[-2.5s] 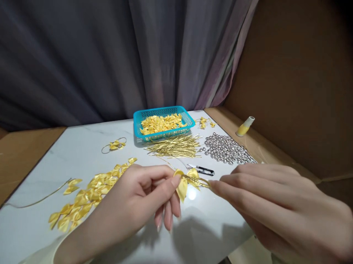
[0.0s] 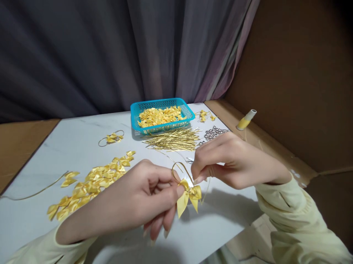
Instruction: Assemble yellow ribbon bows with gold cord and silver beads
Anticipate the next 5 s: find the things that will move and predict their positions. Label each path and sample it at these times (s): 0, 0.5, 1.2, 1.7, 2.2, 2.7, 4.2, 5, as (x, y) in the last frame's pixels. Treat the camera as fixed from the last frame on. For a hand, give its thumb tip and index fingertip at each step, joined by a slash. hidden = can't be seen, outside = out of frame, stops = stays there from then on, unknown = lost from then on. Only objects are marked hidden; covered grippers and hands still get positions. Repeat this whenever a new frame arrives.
yellow ribbon bow with gold cord loop: (189, 193) (192, 196) (187, 183) (183, 174) (185, 171) (178, 162) (177, 167) (179, 164)
sewing needle with thin thread: hidden hidden hidden hidden hidden hidden (244, 124) (215, 135)
left hand: (187, 192)/(173, 216) (177, 204)/(174, 217) (184, 186)/(169, 209) (180, 176)/(165, 197) (179, 170)/(169, 192) (173, 161)/(166, 184) (170, 163)/(162, 189) (168, 167)/(169, 189)
right hand: (201, 169)/(201, 188) (204, 174)/(202, 195) (204, 169)/(199, 176) (179, 160)/(194, 166) (178, 163)/(191, 167) (204, 152)/(194, 159) (251, 119)/(264, 106) (218, 138)/(214, 139)

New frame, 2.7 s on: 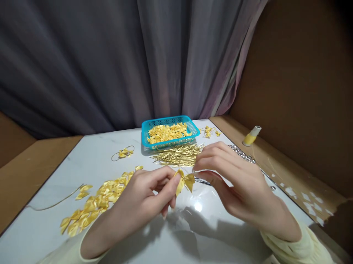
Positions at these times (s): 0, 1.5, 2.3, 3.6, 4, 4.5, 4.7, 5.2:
sewing needle with thin thread: hidden (239, 150) (216, 157) (202, 172) hidden hidden hidden hidden
left hand: (180, 179)/(174, 201) (177, 181)/(170, 206) (176, 185)/(176, 206) (177, 182)/(182, 185) (175, 180)/(179, 184) (177, 179)/(181, 188) (176, 178)/(178, 189) (176, 176)/(176, 185)
right hand: (207, 172)/(198, 179) (245, 146)/(251, 138) (219, 161)/(215, 162) (207, 174)/(209, 177) (215, 161)/(206, 145) (214, 170)/(211, 165) (217, 172)/(210, 173) (204, 172)/(198, 206)

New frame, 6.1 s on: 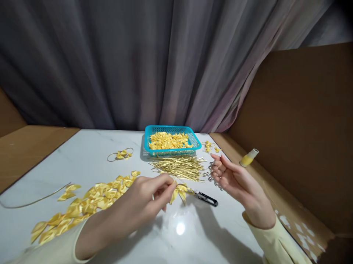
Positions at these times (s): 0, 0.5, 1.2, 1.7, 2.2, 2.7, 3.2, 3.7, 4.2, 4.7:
yellow ribbon bow with gold cord loop: (180, 191) (182, 172) (185, 173) (184, 171) (183, 173) (180, 164) (181, 167) (181, 168) (181, 163) (180, 162)
left hand: (172, 187)/(170, 198) (170, 172)/(174, 174) (173, 173)/(176, 174) (172, 171)/(177, 172) (176, 170)/(182, 177) (178, 155)/(178, 168) (183, 166)/(181, 170) (181, 165)/(176, 174) (182, 165)/(178, 174) (176, 171)/(178, 172)
right hand: (220, 155)/(213, 155) (200, 171)/(212, 188) (210, 196)/(218, 197) (201, 182)/(212, 190) (208, 186)/(210, 190) (204, 175)/(204, 174) (203, 176)/(203, 176) (194, 165)/(201, 176) (203, 157)/(198, 158) (182, 169)/(178, 169)

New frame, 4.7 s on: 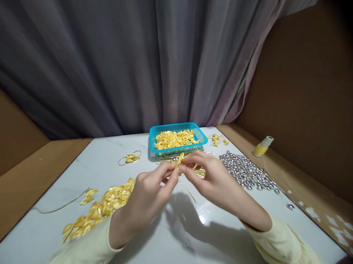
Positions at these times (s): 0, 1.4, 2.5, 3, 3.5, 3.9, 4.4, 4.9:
left hand: (176, 171)/(179, 172) (177, 169)/(180, 176) (177, 173)/(176, 183) (175, 171)/(177, 174) (178, 174)/(179, 181) (174, 170)/(175, 175) (178, 174)/(177, 183) (179, 178)/(177, 186)
right hand: (182, 168)/(179, 169) (182, 170)/(185, 177) (187, 172)/(185, 177) (189, 166)/(186, 171) (187, 171)/(184, 173) (193, 160)/(192, 164) (187, 171)/(188, 178) (188, 171)/(187, 176)

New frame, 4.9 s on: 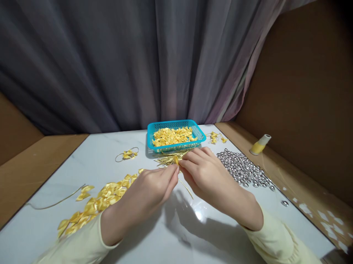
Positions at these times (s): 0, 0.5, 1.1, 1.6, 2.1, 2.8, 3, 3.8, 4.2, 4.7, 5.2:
yellow ribbon bow with gold cord loop: (176, 161) (179, 162) (180, 163) (178, 163) (178, 164) (179, 165) (178, 168) (181, 171) (179, 172) (180, 172) (183, 173)
left hand: (175, 175)/(173, 183) (176, 172)/(175, 179) (175, 169)/(174, 179) (173, 168)/(175, 177) (174, 173)/(173, 185) (173, 171)/(173, 182) (174, 173)/(174, 184) (180, 180)/(176, 194) (175, 178)/(171, 192) (176, 178)/(172, 192) (179, 180)/(179, 191)
right hand: (185, 168)/(184, 173) (186, 168)/(186, 175) (186, 167)/(187, 174) (185, 170)/(183, 174) (182, 170)/(185, 176) (191, 177)/(192, 184) (194, 175)/(194, 179) (185, 177)/(191, 186) (198, 181)/(202, 192) (194, 177)/(195, 176) (188, 177)/(192, 186)

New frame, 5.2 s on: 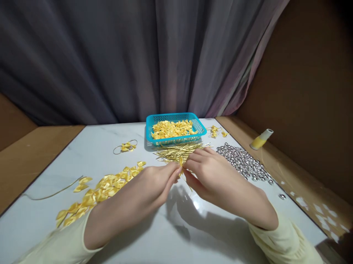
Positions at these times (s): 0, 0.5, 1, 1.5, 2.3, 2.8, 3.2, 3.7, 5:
yellow ribbon bow with gold cord loop: (181, 166) (185, 170) (187, 172) (185, 161) (187, 169) (189, 171) (191, 172) (192, 174) (195, 187)
left hand: (178, 173)/(177, 184) (175, 178)/(179, 188) (176, 174)/(180, 183) (180, 168)/(184, 170) (180, 173)/(184, 183) (181, 175)/(185, 185) (180, 178)/(186, 181) (177, 182)/(191, 177) (181, 183)/(190, 181)
right hand: (187, 170)/(191, 179) (191, 177)/(196, 186) (192, 170)/(196, 175) (192, 161)/(189, 155) (195, 159)/(197, 166) (199, 158)/(201, 166) (202, 160)/(205, 170) (203, 163)/(209, 173) (195, 166)/(206, 171)

